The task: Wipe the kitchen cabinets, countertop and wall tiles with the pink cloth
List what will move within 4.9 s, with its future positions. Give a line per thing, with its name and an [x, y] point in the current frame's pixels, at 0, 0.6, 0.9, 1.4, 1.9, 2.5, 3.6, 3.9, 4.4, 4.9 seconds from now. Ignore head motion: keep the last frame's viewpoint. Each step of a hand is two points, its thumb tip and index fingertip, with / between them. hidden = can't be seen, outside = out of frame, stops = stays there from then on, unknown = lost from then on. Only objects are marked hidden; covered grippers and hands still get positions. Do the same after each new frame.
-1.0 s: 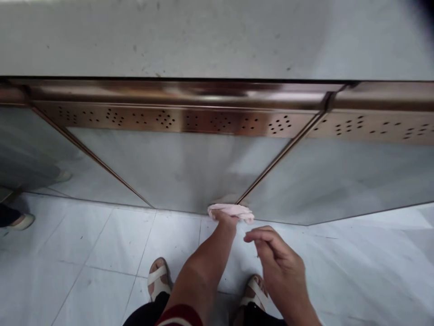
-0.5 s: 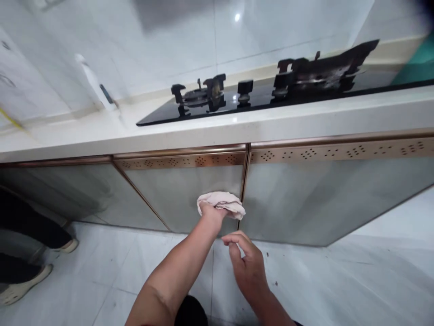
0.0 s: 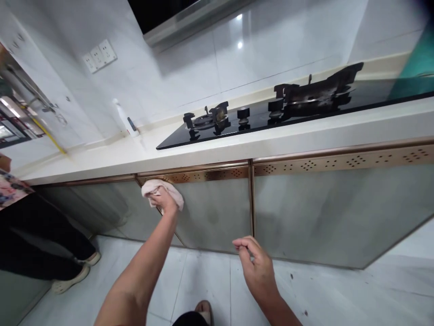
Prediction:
pink cloth: [235, 221] [237, 231] [241, 234] [242, 178] [164, 181] [375, 160] [202, 147] [263, 134] outside [426, 105]
right hand: [241, 246]/[232, 247] [240, 243]/[252, 215] [242, 239]/[256, 218] [224, 186]/[227, 179] [158, 192]/[151, 188] [371, 173]/[365, 160] [191, 159]/[182, 140] [253, 147]/[251, 125] outside unknown

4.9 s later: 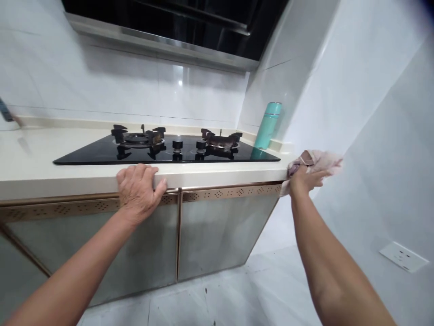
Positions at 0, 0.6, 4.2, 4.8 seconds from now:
pink cloth: [263, 170] [171, 178] [153, 228] [86, 261]
left hand: [164, 180]/[158, 171] [150, 193]/[141, 170] [159, 240]/[156, 228] [86, 270]/[86, 255]

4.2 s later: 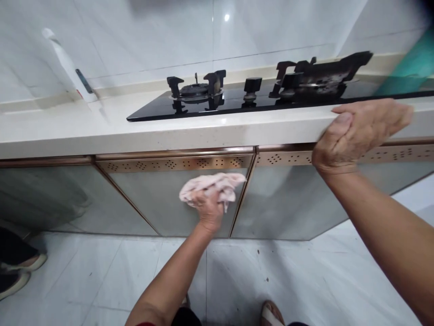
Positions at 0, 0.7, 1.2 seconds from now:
pink cloth: [213, 187] [160, 206] [230, 225]
left hand: [219, 199]/[216, 187] [162, 212]/[159, 201] [233, 214]/[228, 209]
right hand: [344, 118]/[335, 111] [335, 120]/[327, 115] [333, 118]/[327, 110]

